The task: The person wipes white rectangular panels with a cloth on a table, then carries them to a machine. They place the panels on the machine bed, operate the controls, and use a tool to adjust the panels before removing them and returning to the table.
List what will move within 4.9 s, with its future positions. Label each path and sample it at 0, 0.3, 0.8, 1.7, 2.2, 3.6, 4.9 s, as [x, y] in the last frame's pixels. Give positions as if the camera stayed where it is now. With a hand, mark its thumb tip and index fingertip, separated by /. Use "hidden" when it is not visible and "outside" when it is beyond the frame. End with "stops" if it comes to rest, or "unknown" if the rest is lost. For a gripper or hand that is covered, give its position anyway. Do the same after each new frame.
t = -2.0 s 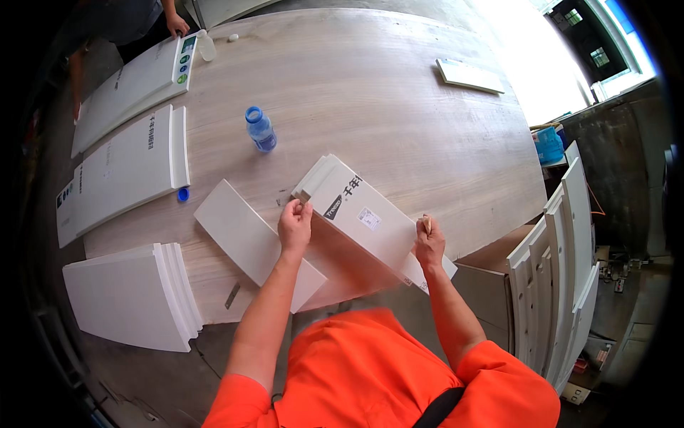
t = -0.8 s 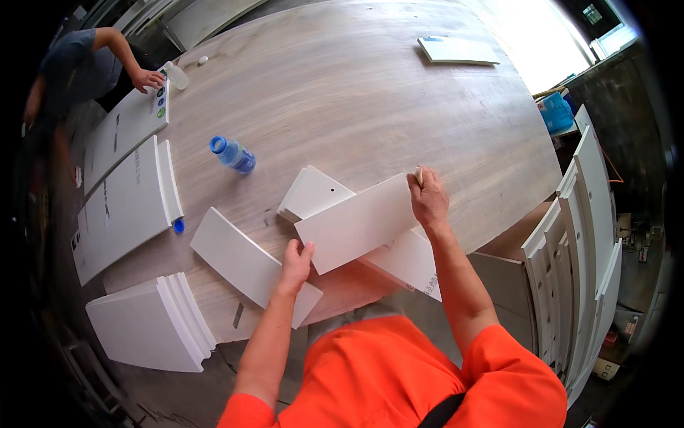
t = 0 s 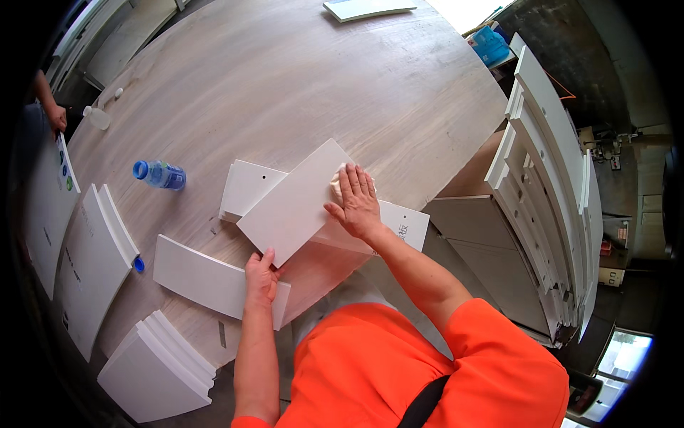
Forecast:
white wiping cloth: [342, 184] [285, 241] [282, 222] [350, 152] [307, 256] [447, 203] [435, 213]
short white panel with black logo: [299, 203] [303, 196] [294, 204] [297, 204] [246, 264] [217, 285] [217, 285]
long white panel with printed text: [262, 190] [262, 190] [262, 190] [262, 190] [262, 190] [368, 130] [308, 88]
white drilled panel with printed text: hidden hidden hidden hidden hidden [310, 208] [371, 148]
left hand: [263, 246]/[269, 242] [271, 242]/[267, 239] [267, 249]/[262, 247] [277, 247]/[274, 250] [201, 288]/[199, 286] [250, 214]/[226, 197] [253, 214]/[222, 196]
right hand: [318, 211]/[335, 176] [281, 264]/[283, 223] [268, 243]/[272, 204] [339, 158]/[348, 149] [290, 268]/[292, 265] [444, 168]/[439, 175] [434, 183]/[430, 180]

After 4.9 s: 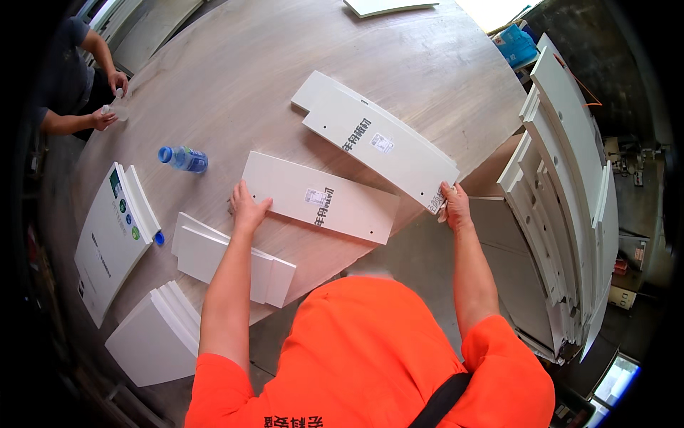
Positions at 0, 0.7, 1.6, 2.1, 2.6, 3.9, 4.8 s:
white wiping cloth: [442, 212] [424, 168] [397, 31] outside hidden [427, 196] [157, 294]
white drilled panel with printed text: [383, 144] [369, 150] [344, 164] [331, 158] [346, 165] [333, 174] [333, 174]
white drilled panel with smudged text: [321, 199] [322, 198] [282, 176] stops
white panel with green label: [390, 5] [390, 5] [390, 5] [395, 3] [409, 73] [361, 148] [200, 292]
short white panel with printed text: hidden hidden hidden hidden [386, 54] [416, 138] [416, 138]
left hand: [268, 200]/[241, 181] [342, 234]/[325, 225] [341, 144]/[324, 130] [343, 144]/[328, 136] [341, 139]/[327, 129] [352, 140]/[374, 142] [234, 236]/[268, 198]
right hand: [444, 183]/[441, 179] [406, 183]/[424, 161] [391, 34]/[396, 37] outside/[367, 1] [387, 110]/[389, 102] [419, 198]/[420, 180] [212, 376]/[154, 316]

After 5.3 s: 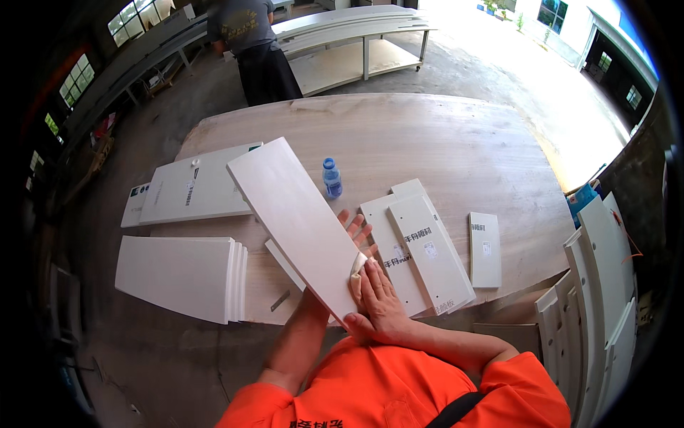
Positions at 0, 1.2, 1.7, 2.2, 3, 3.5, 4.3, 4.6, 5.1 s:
white wiping cloth: [359, 274] [428, 282] [493, 254] [468, 266] [418, 211] [421, 263] [383, 259] [360, 297] [351, 276]
white panel with green label: [299, 223] [290, 273] [295, 269] stops
short white panel with printed text: [485, 250] [485, 250] [478, 247] [454, 254] [439, 269] [367, 237] [310, 264] [300, 264] [309, 255]
left hand: [323, 225]/[347, 213] [268, 264]/[276, 273] [337, 274]/[331, 269] [461, 258]/[459, 259] [435, 284]/[435, 275] [352, 236]/[350, 224] [319, 229]/[325, 226] [324, 240]/[332, 238] [327, 233]/[339, 233]
right hand: [348, 315]/[363, 269] [424, 286]/[425, 285] [469, 271]/[496, 258] [461, 291]/[471, 270] [426, 205]/[426, 196] [430, 265]/[423, 272] [397, 264]/[393, 255] [369, 293]/[370, 265] [355, 276]/[354, 261]

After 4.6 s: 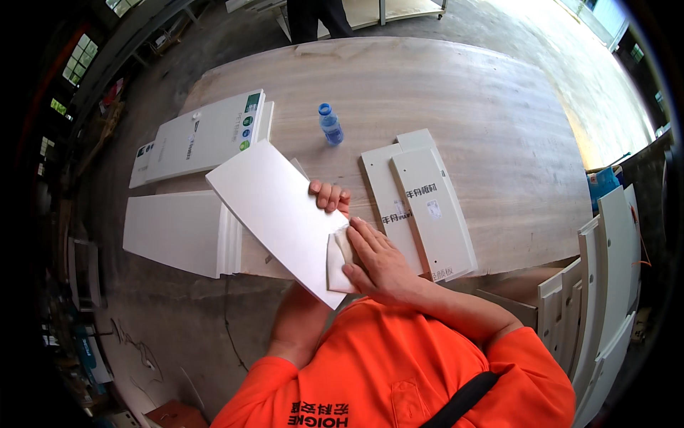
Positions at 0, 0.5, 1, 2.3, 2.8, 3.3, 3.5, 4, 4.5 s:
white wiping cloth: [342, 260] [336, 235] [374, 210] [435, 168] [458, 261] [479, 257] [455, 267] [413, 211] [413, 241]
white drilled panel with printed text: [431, 209] [431, 209] [431, 209] [425, 205] [428, 208] [436, 205] [424, 211] [425, 230] [424, 231]
short white panel with printed text: [280, 219] [291, 209] [342, 207] [310, 205] stops
left hand: [309, 194]/[317, 192] [313, 186]/[327, 186] [291, 233]/[286, 244] [410, 269]/[409, 249] [426, 278]/[432, 248] [435, 246]/[428, 226] [399, 212]/[403, 216] [355, 226]/[356, 233] [335, 219]/[358, 232]
right hand: [352, 256]/[358, 224] [337, 237]/[343, 217] [362, 222]/[363, 216] [434, 171]/[445, 157] [456, 264]/[469, 247] [471, 260]/[478, 252] [457, 269]/[459, 258] [397, 219]/[416, 199] [399, 254]/[413, 232]

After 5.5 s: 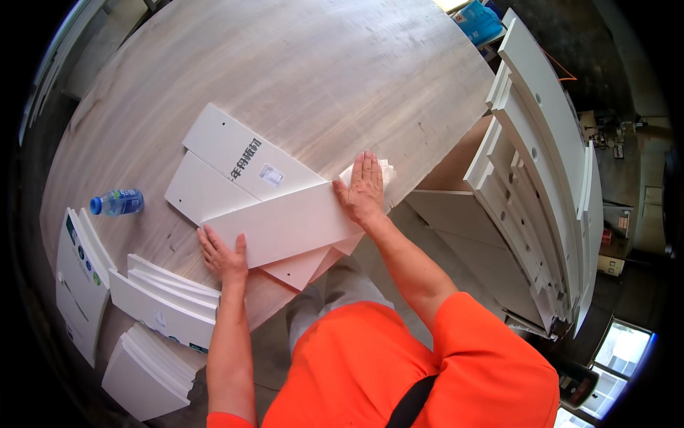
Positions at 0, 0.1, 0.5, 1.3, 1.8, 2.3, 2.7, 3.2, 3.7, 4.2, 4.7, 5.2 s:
white wiping cloth: [369, 173] [372, 205] [370, 188] [278, 293] [311, 205] [333, 197] [325, 248] [260, 90] [309, 279] [288, 251] [143, 374] [121, 352]
long white panel with printed text: [251, 163] [251, 163] [251, 163] [251, 163] [262, 172] [277, 172] [283, 207] [303, 216] [175, 207] [210, 253] [246, 302] [255, 290]
white drilled panel with printed text: [291, 223] [291, 220] [287, 225] [182, 323] [160, 326] stops
white drilled panel with smudged text: [208, 195] [208, 195] [208, 195] [208, 195] [237, 218] [228, 229] [205, 207] stops
left hand: [241, 235]/[204, 226] [241, 236]/[204, 227] [243, 235]/[205, 225] [141, 290]/[129, 285] [252, 267]/[233, 253] [297, 278]/[265, 259] [313, 244]/[309, 234] [326, 270]/[322, 257] [196, 258]/[200, 233] [185, 307]/[186, 278] [282, 348]/[252, 304] [278, 346]/[258, 298]
right hand: [329, 193]/[355, 164] [339, 212]/[367, 184] [344, 197]/[367, 172] [266, 299]/[267, 297] [302, 237]/[300, 207] [325, 240]/[323, 192] [318, 268]/[322, 228] [239, 115]/[256, 84] [301, 289]/[302, 274] [320, 281]/[299, 267] [200, 398]/[157, 384] [164, 387]/[119, 337]

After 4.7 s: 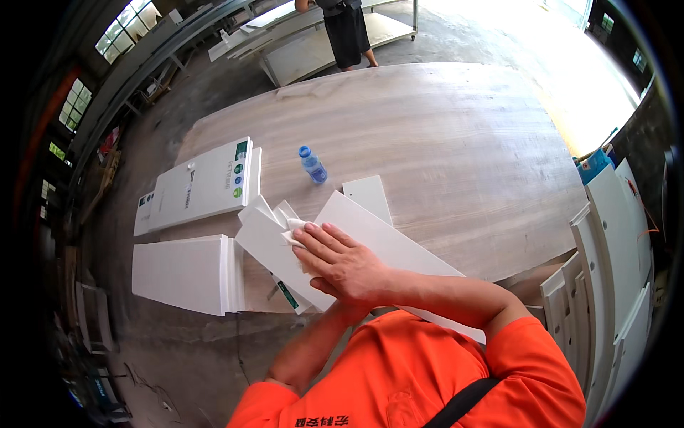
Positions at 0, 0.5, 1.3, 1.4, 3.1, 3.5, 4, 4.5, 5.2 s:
white wiping cloth: [299, 232] [315, 205] [397, 241] [395, 240] [475, 234] [472, 229] [478, 230] [367, 243] [399, 286]
long white panel with printed text: [395, 255] [405, 254] [395, 271] [394, 271] [407, 259] [399, 258] [400, 263] [402, 256] [318, 264]
left hand: [393, 295]/[394, 261] [392, 292]/[397, 263] [338, 287]/[348, 264] [341, 288]/[349, 265] [343, 287]/[343, 267] [335, 287]/[336, 268] [335, 283]/[338, 273] [295, 263]/[335, 256] [245, 249]/[244, 243]
right hand: [315, 279]/[299, 245] [313, 247]/[322, 200] [392, 242]/[399, 244] [390, 242]/[397, 244] [453, 240]/[474, 233] [450, 234]/[472, 226] [458, 238]/[476, 227] [356, 293]/[364, 254] [391, 283]/[394, 281]

